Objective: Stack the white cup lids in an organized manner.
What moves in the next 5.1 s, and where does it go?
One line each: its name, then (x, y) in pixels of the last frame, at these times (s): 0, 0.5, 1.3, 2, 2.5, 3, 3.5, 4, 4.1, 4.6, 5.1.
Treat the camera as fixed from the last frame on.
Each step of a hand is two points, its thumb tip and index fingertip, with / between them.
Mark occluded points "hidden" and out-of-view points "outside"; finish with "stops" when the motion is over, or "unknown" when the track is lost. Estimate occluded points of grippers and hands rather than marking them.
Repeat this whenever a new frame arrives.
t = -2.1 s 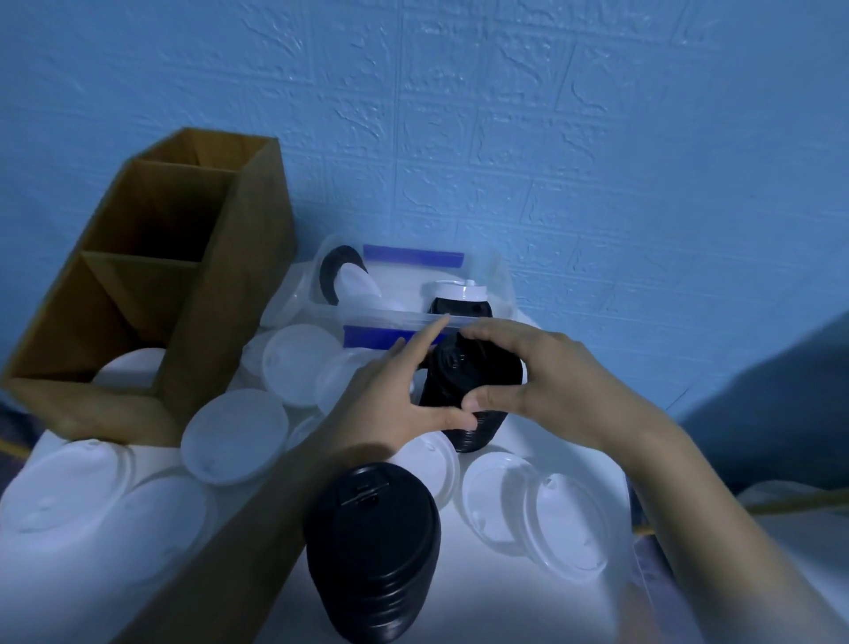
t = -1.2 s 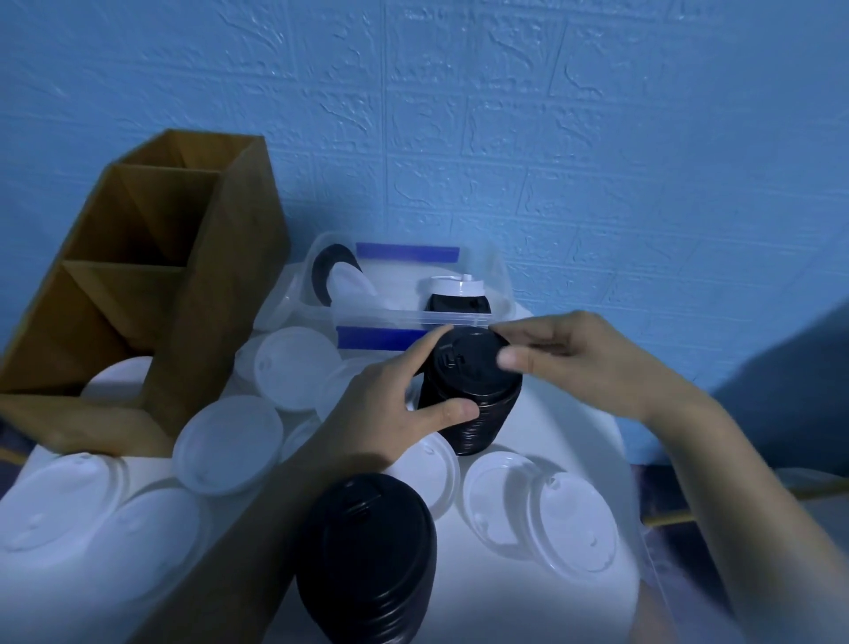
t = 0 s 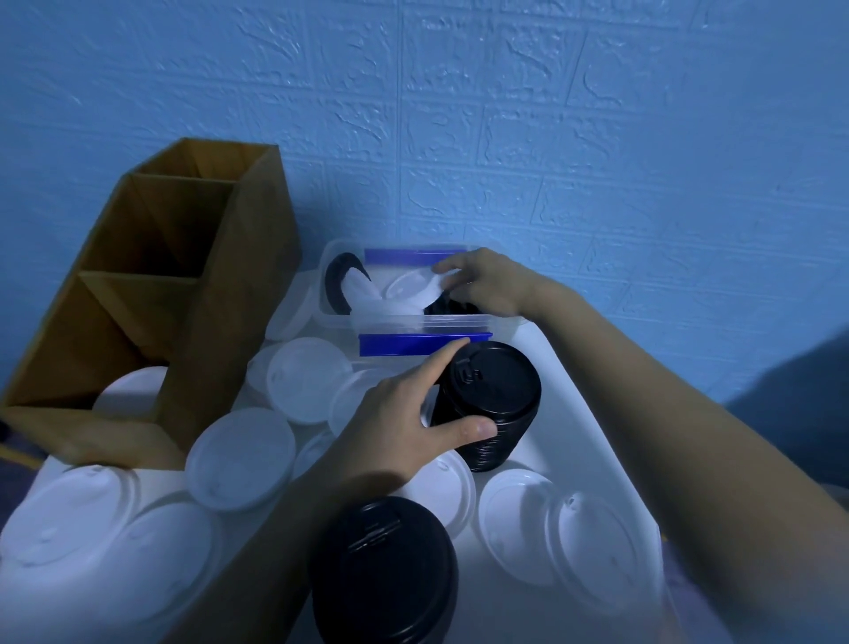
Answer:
black cup lid: (451, 305) (447, 304) (463, 253) (515, 354) (501, 371) (495, 372) (493, 376) stops
left hand: (495, 427)/(472, 336) (492, 426)/(470, 336) (492, 425)/(469, 334) (490, 424)/(480, 341) (492, 427)/(479, 341) (487, 431)/(479, 348) (491, 442)/(478, 351) (489, 443)/(484, 354) (488, 443)/(482, 354) (492, 426)/(475, 329) (490, 425)/(482, 343)
right hand: (462, 292)/(441, 274) (435, 331)/(464, 324) (468, 247)/(463, 232) (527, 342)/(511, 327) (484, 386)/(474, 331) (494, 418)/(474, 330) (482, 423)/(480, 330) (476, 417)/(485, 337) (476, 422)/(485, 335) (513, 427)/(497, 355) (445, 294)/(454, 286)

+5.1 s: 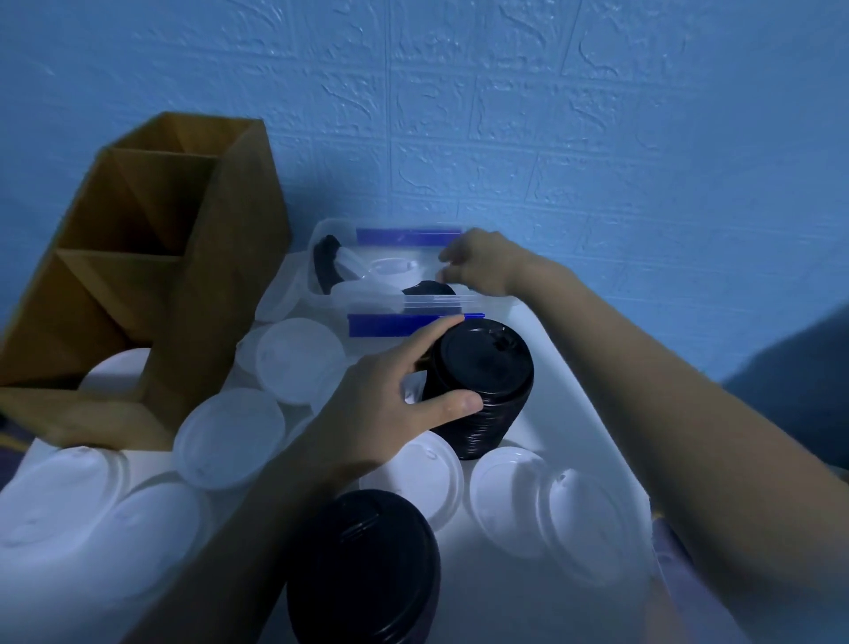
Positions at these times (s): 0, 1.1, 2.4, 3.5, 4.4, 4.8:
black cup lid: (428, 291) (495, 343) (484, 357) stops
left hand: (478, 402)/(470, 321) (477, 401)/(466, 319) (469, 419)/(468, 335) (471, 403)/(459, 317) (473, 408)/(460, 314) (478, 407)/(458, 311)
right hand: (436, 274)/(445, 266) (513, 330)/(492, 306) (473, 406)/(469, 329) (483, 401)/(474, 330) (440, 299)/(464, 294) (429, 312)/(450, 312)

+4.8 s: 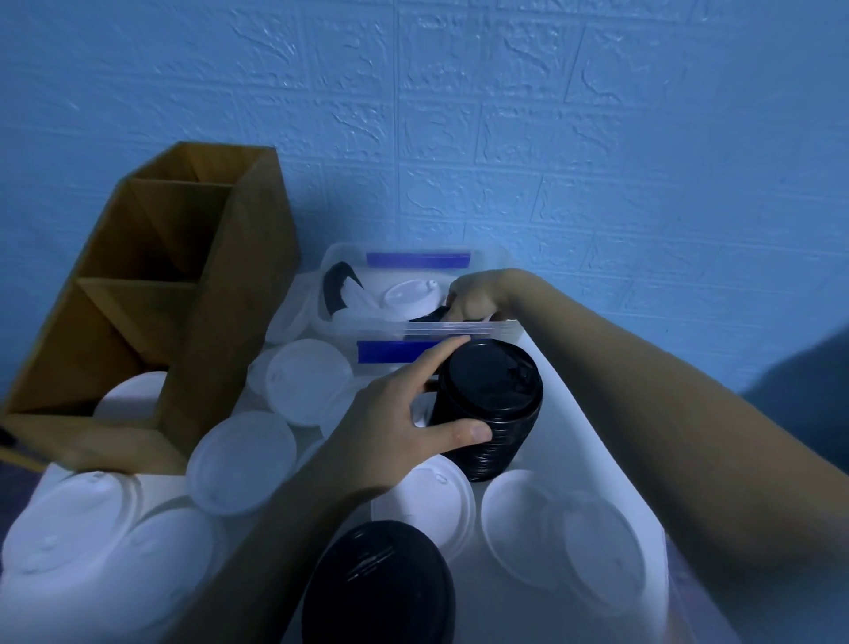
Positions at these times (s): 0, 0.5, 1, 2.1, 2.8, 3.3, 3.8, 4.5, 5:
black cup lid: (438, 315) (495, 305) (498, 369) (493, 377) (491, 369) (464, 365) stops
black cup lid: (338, 283) (338, 283) (338, 283) (338, 283) (338, 283) (338, 283) (339, 288) (421, 243) (470, 268)
black cup lid: hidden hidden hidden hidden hidden hidden hidden (421, 264) (464, 299)
left hand: (491, 433)/(470, 335) (492, 434)/(479, 342) (485, 429)/(483, 351) (489, 438)/(480, 360) (498, 447)/(463, 318) (477, 422)/(462, 338) (456, 415)/(450, 333) stops
right hand: (438, 332)/(459, 332) (506, 286)/(504, 282) (496, 347)/(485, 326) (480, 421)/(484, 338) (497, 380)/(474, 327) (439, 288)/(439, 280) (368, 276)/(342, 271) (451, 225)/(440, 215) (498, 260)/(471, 258)

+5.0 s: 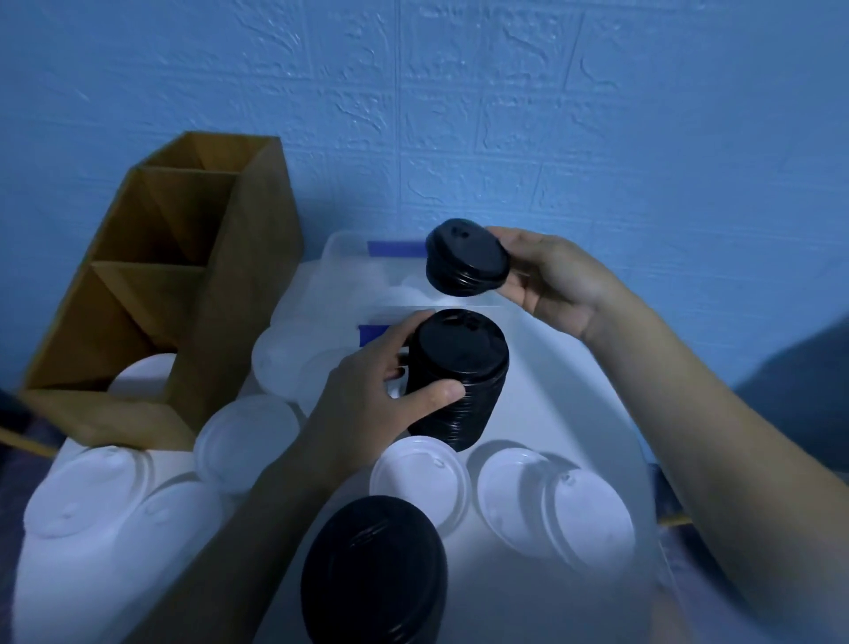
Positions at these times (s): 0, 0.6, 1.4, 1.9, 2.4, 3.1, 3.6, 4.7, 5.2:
black cup lid: (470, 251) (552, 388) (558, 333) (476, 341) (473, 345) (470, 352) (479, 346) stops
black cup lid: (462, 275) (554, 412) (563, 436) (563, 436) (563, 436) (563, 436) (563, 436) (563, 436) (575, 433)
left hand: (457, 390)/(451, 318) (455, 390)/(445, 319) (458, 390)/(445, 319) (465, 390)/(462, 319) (467, 401)/(462, 323) (471, 414)/(457, 334) (462, 408)/(442, 302) (452, 360)/(453, 311) unknown
right hand: (498, 244)/(472, 243) (577, 369)/(562, 370) (551, 374)/(543, 311) (468, 369)/(460, 320) (474, 378)/(454, 322) (461, 376)/(465, 309) (494, 375)/(487, 313) (537, 369)/(529, 344) (541, 418)/(543, 374)

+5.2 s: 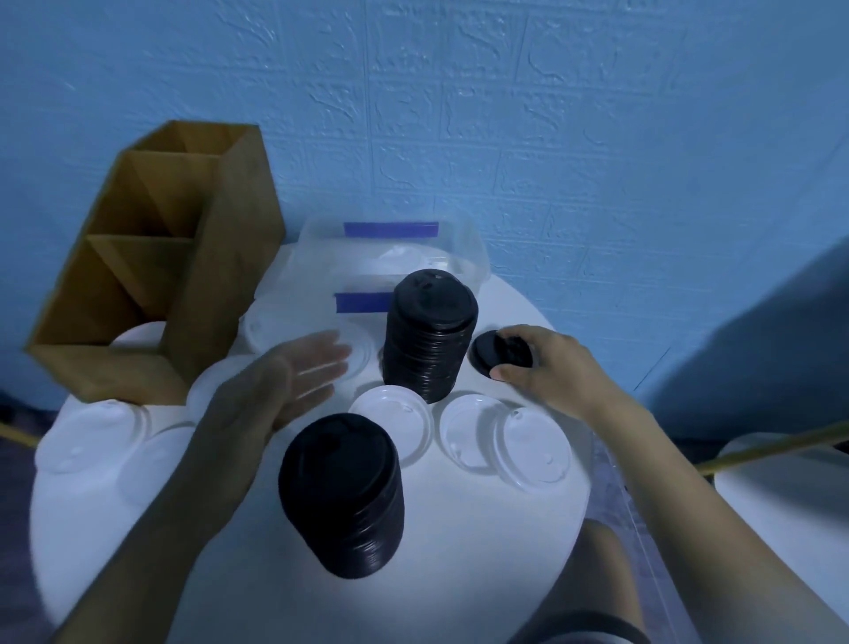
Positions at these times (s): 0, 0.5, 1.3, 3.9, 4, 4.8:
black cup lid: (500, 353) (413, 526) (285, 517) (325, 506) (325, 506) (421, 449)
stack of black cup lids: (344, 494) (344, 494) (344, 494) (354, 512) (353, 512) (424, 467)
right hand: (496, 371)/(499, 335) (475, 457)/(458, 390) (368, 506)/(340, 428) (337, 553)/(352, 439) (339, 548)/(347, 456) unknown

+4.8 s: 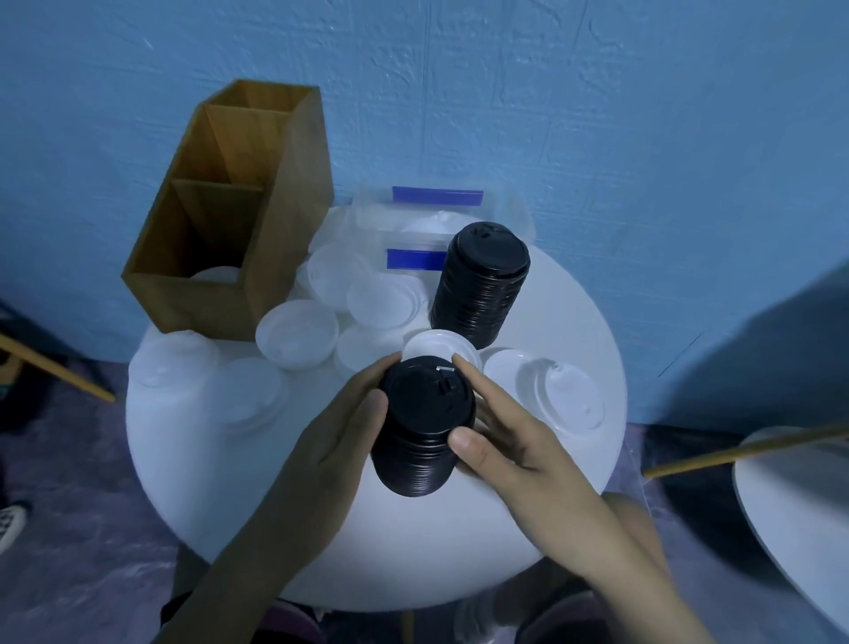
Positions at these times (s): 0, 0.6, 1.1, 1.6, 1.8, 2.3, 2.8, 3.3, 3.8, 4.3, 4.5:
black cup lid: (489, 360) (540, 336) (610, 270) (596, 274) stops
stack of black cup lids: (482, 389) (528, 365) (595, 300) (581, 304) stops
white cup lid: (511, 374) (511, 374) (511, 374) (511, 374) (512, 375) (514, 377) (481, 460) (413, 460) (417, 475) (418, 469) (409, 471)
white cup lid: (570, 397) (570, 397) (570, 397) (570, 397) (570, 397) (552, 408) (546, 415) (515, 423) (465, 467) (427, 463) (412, 464)

